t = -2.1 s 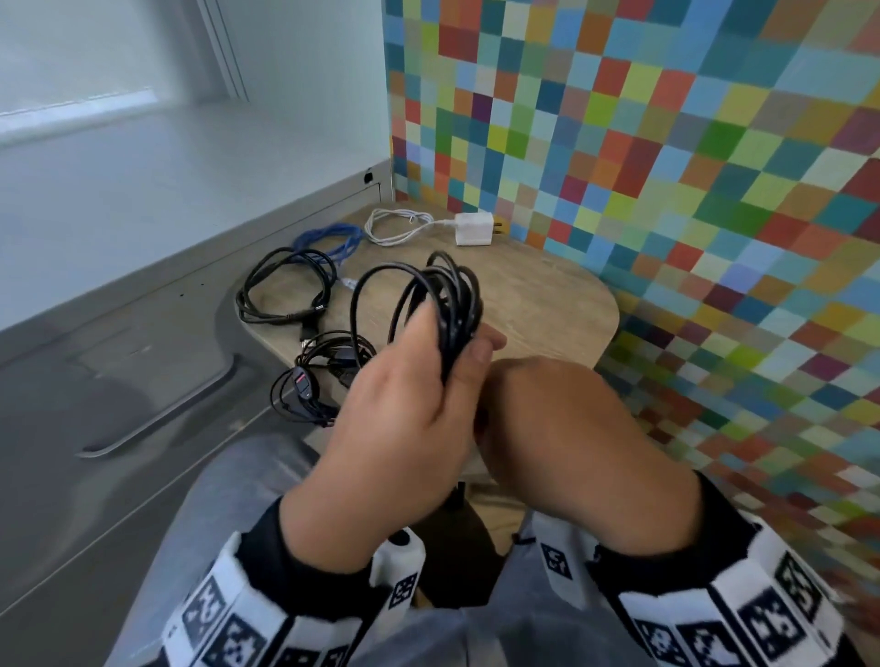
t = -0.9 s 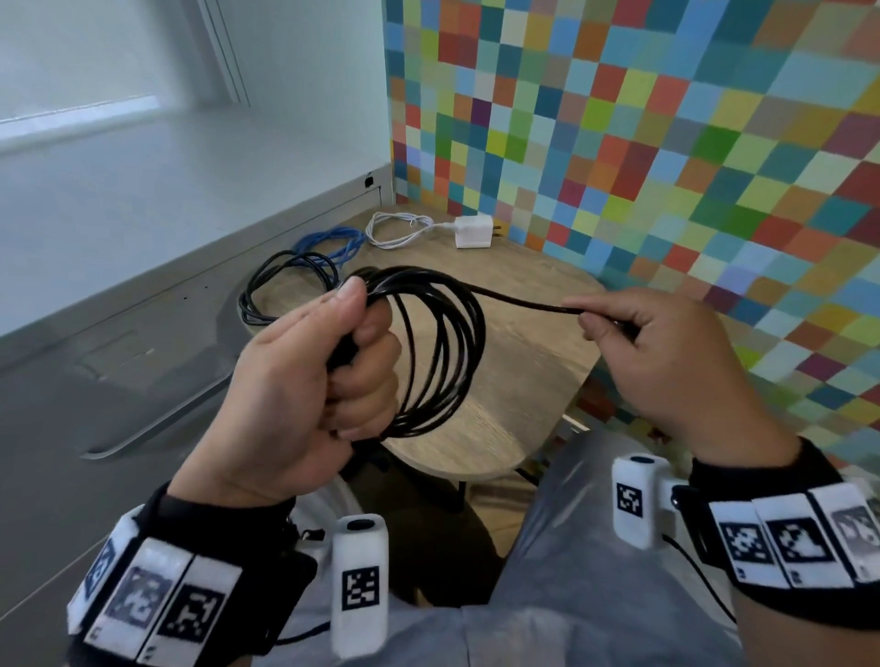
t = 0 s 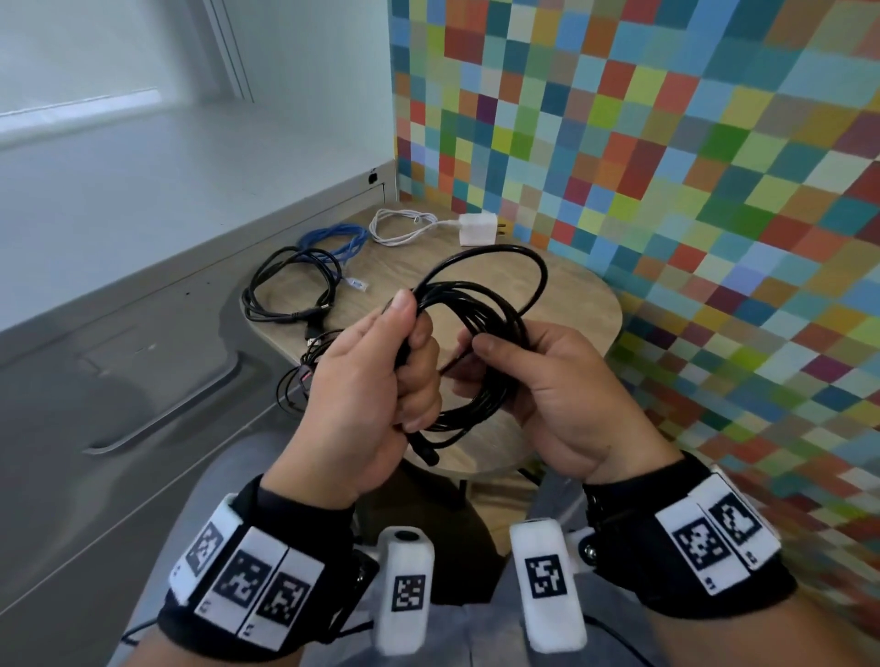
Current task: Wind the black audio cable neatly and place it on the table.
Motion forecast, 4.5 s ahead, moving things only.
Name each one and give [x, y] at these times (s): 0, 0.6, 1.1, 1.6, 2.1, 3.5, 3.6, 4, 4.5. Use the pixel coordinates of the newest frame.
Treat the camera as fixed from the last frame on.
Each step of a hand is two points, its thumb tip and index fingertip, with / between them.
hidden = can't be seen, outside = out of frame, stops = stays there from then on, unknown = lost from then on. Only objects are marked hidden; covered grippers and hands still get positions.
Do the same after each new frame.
black audio cable: [467, 344] [457, 342] [380, 315] [411, 307] [441, 320] [365, 296] [375, 291] [418, 297] [440, 281]
left hand: [404, 297]/[414, 345] [416, 302]/[426, 353] [294, 264]/[319, 314] [301, 265]/[342, 331] [338, 267]/[375, 330] [279, 260]/[312, 339] [287, 260]/[320, 339] [332, 281]/[387, 338] [404, 303]/[433, 327]
right hand: [481, 346]/[462, 342] [469, 356]/[500, 276] [557, 335]/[558, 317] [486, 356]/[440, 312] [469, 316]/[449, 314] [422, 376]/[413, 395] [421, 365]/[399, 392] [442, 373]/[438, 337] [496, 338]/[491, 318]

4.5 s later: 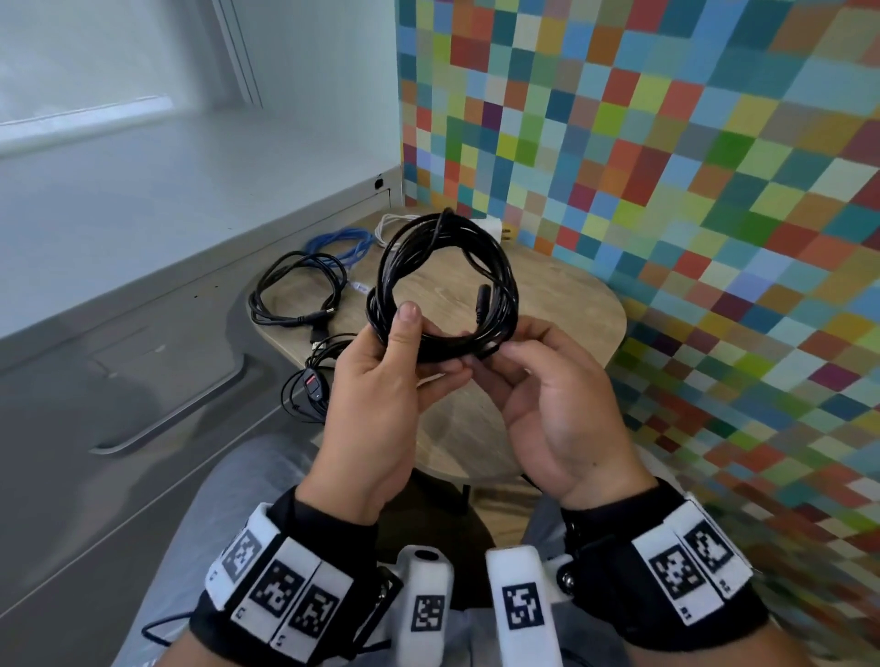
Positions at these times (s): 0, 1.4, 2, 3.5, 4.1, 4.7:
black audio cable: [444, 286] [485, 306] [487, 319] [465, 312] [450, 305] [426, 295]
left hand: [408, 308]/[436, 331] [430, 320]/[451, 344] [440, 326]/[461, 336] [420, 318]/[436, 316] [401, 316]/[419, 315] [389, 295]/[385, 271]
right hand: [499, 343]/[494, 323] [506, 336]/[504, 315] [510, 327]/[500, 310] [520, 315]/[499, 299] [504, 317]/[486, 291] [470, 297]/[462, 275]

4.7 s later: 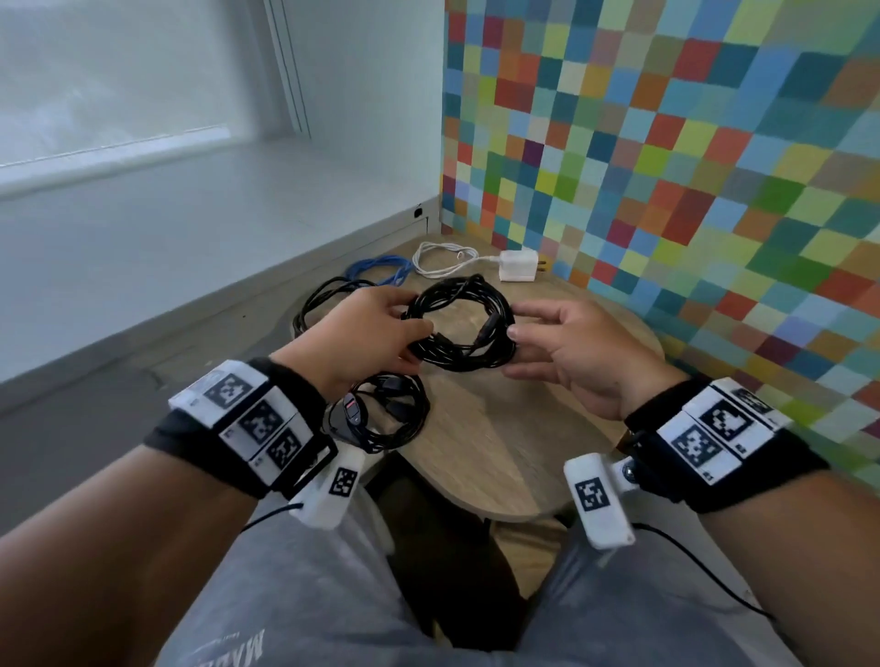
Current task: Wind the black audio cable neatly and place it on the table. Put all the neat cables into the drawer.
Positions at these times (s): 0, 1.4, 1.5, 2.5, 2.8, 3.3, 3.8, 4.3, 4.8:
left hand: [429, 325]/[424, 300] [294, 344]/[298, 364] [272, 376]/[274, 395] unknown
right hand: [508, 331]/[500, 308] [464, 306]/[444, 310] [431, 330]/[412, 334] unknown

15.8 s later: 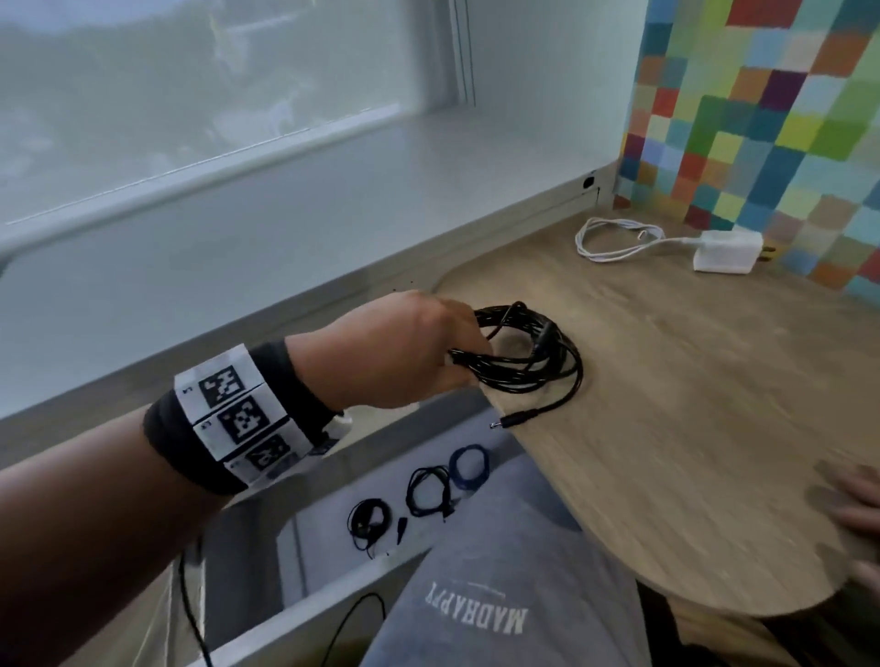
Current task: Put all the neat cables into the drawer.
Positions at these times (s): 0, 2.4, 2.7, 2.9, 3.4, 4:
white charger with cable: [681, 245] [681, 245] [681, 245] [681, 245] [677, 253] [543, 301]

